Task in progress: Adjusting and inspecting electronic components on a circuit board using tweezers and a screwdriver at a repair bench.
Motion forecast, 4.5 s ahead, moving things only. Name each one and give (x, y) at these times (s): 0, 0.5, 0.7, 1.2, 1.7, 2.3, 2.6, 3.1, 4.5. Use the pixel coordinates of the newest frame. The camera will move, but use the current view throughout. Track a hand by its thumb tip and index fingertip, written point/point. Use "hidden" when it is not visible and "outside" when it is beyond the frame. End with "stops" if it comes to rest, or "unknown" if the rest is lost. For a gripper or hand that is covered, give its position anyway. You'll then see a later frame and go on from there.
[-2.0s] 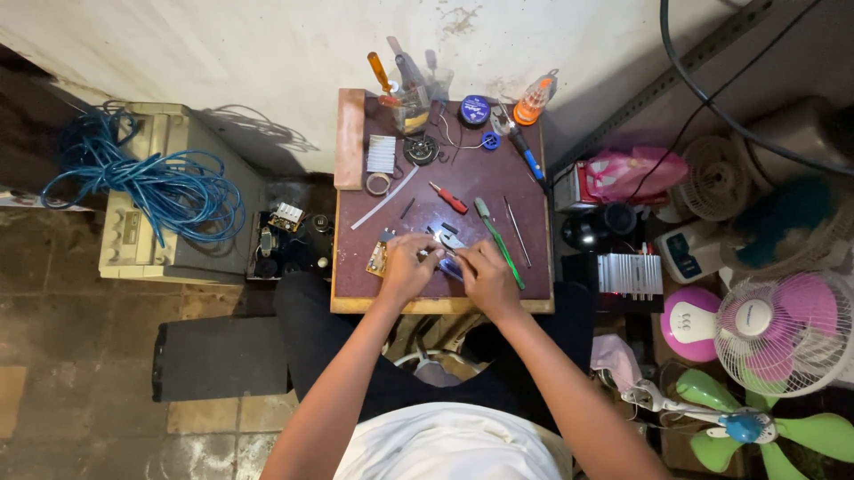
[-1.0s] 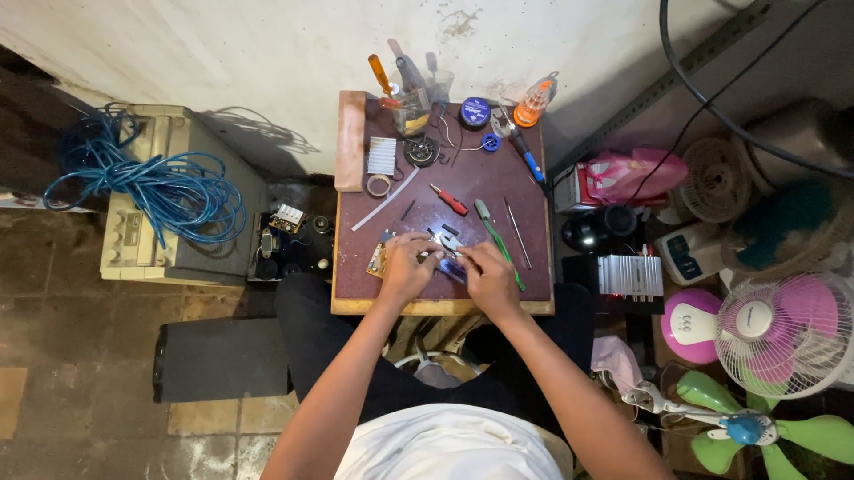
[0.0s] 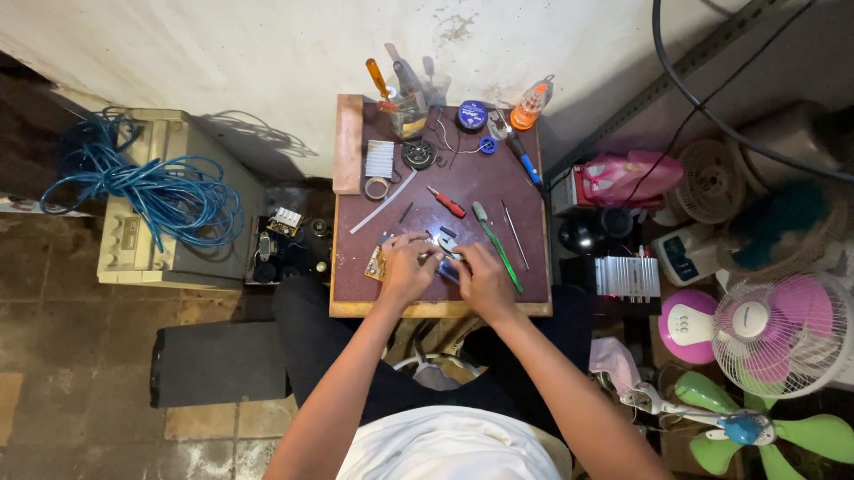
right hand: (451, 261)/(449, 253) (453, 259)/(450, 256) (453, 262)/(452, 262) (464, 258)/(460, 251) (458, 259)/(454, 250) (460, 257)/(461, 249) (471, 252)/(465, 246) (478, 250)/(474, 245) (461, 252)/(459, 247)

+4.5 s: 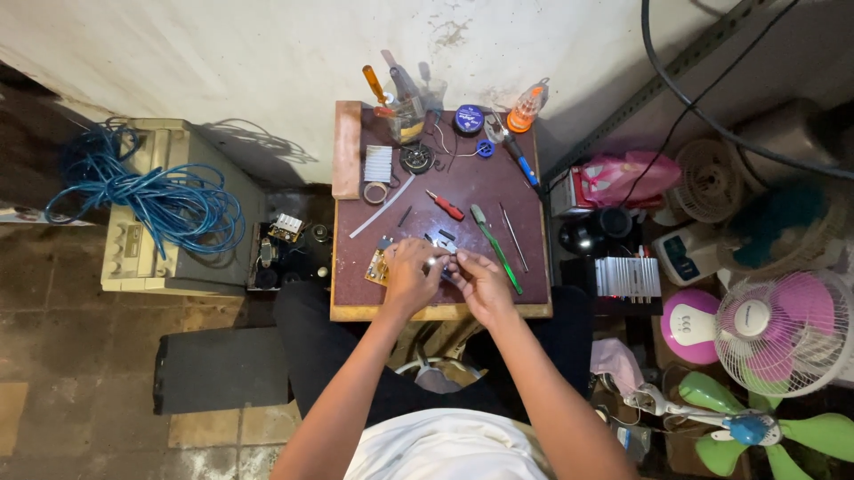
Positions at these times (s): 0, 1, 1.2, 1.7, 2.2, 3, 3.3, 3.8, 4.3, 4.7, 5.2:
yellow-brown circuit board with wire leads: (382, 268) (382, 267) (382, 267) (383, 267) (380, 268) (393, 265) (401, 264) (398, 262) (399, 261) (397, 262) (404, 264)
left hand: (447, 259)/(447, 256) (445, 264)/(443, 257) (444, 270)/(446, 248) (442, 271)/(445, 266) (439, 265)/(440, 255) (420, 268)/(421, 263) (426, 284)/(373, 241) (438, 269)/(437, 268) (436, 269)/(438, 264) (433, 269)/(432, 262) (425, 290)/(377, 249)
right hand: (459, 256)/(458, 251) (447, 258)/(449, 256) (451, 258)/(452, 255) (451, 264)/(451, 261) (452, 262)/(452, 257) (462, 270)/(467, 269) (448, 270)/(450, 263) (444, 267)/(444, 268) (446, 266)/(443, 269) (446, 266)/(445, 268) (434, 271)/(443, 271)

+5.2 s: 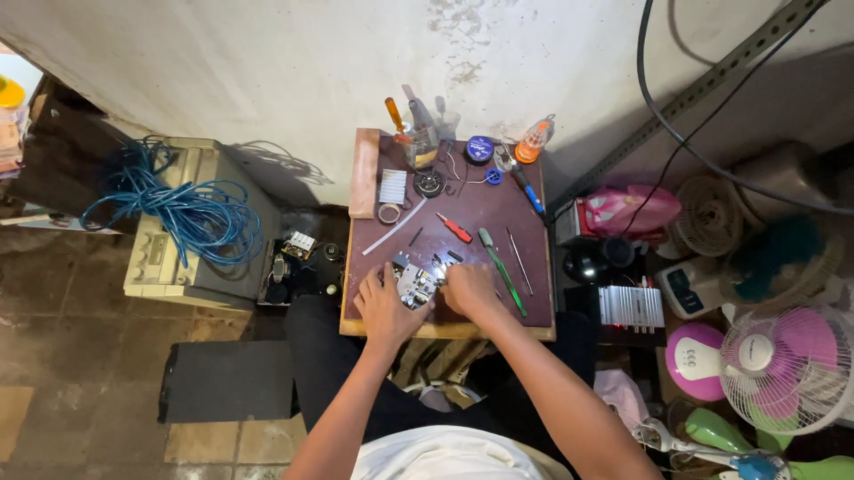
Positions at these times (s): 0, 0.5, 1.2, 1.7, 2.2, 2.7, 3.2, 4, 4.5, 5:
yellow-brown circuit board with wire leads: (412, 281) (410, 273) (428, 273) (436, 280) (440, 285) (443, 288) (444, 285) (450, 290) stops
left hand: (432, 307)/(387, 266) (433, 303)/(366, 251) (427, 284)/(411, 265) (433, 291)/(422, 280) (443, 296)/(429, 293) (447, 297)/(432, 299) (440, 292)/(428, 296) (441, 289)/(435, 277) (444, 283)/(436, 273) (445, 284)/(438, 265)
right hand: (441, 289)/(449, 290) (448, 274)/(448, 271) (479, 266)/(477, 260) (488, 266)/(489, 262) (493, 268)/(490, 267) (498, 270)/(499, 268) (498, 270)/(501, 263) (502, 269)/(506, 271) (496, 272)/(500, 271) (498, 272)/(500, 275)

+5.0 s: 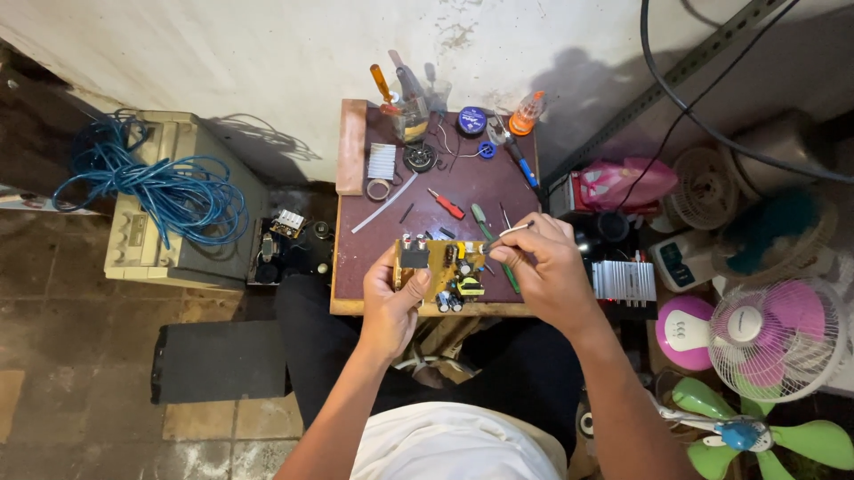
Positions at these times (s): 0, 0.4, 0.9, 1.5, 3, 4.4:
left hand: (436, 263)/(428, 243) (416, 252)/(414, 242) (423, 252)/(415, 242) (425, 253)/(417, 246) (400, 261)/(408, 257) (408, 260)/(422, 256)
right hand: (491, 250)/(493, 253) (496, 251)/(495, 245) (482, 256)/(485, 250) (489, 250)/(489, 244) (516, 230)/(518, 211) (488, 247)/(482, 238)

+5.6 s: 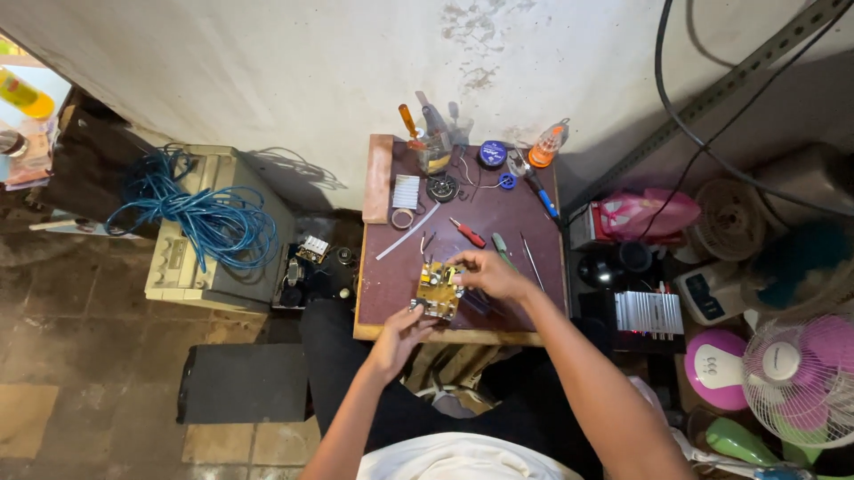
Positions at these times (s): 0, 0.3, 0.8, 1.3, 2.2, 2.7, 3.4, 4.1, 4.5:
translucent blue lighter: (475, 303) (475, 303) (475, 303) (475, 303) (475, 303) (470, 285) (472, 274) (448, 267) (446, 269)
left hand: (424, 303)/(431, 301) (411, 268)/(399, 259) (428, 259)/(426, 257) (427, 258)/(426, 257) (425, 258)/(426, 256) (423, 258)/(422, 255) (427, 254)/(425, 253) stops
right hand: (449, 281)/(445, 262) (452, 279)/(445, 264) (454, 273)/(445, 262) (429, 262)/(429, 252) (475, 258)/(471, 249) (469, 301)/(472, 283) (464, 281)/(465, 251) (447, 267)/(445, 268) (446, 265)/(445, 270)

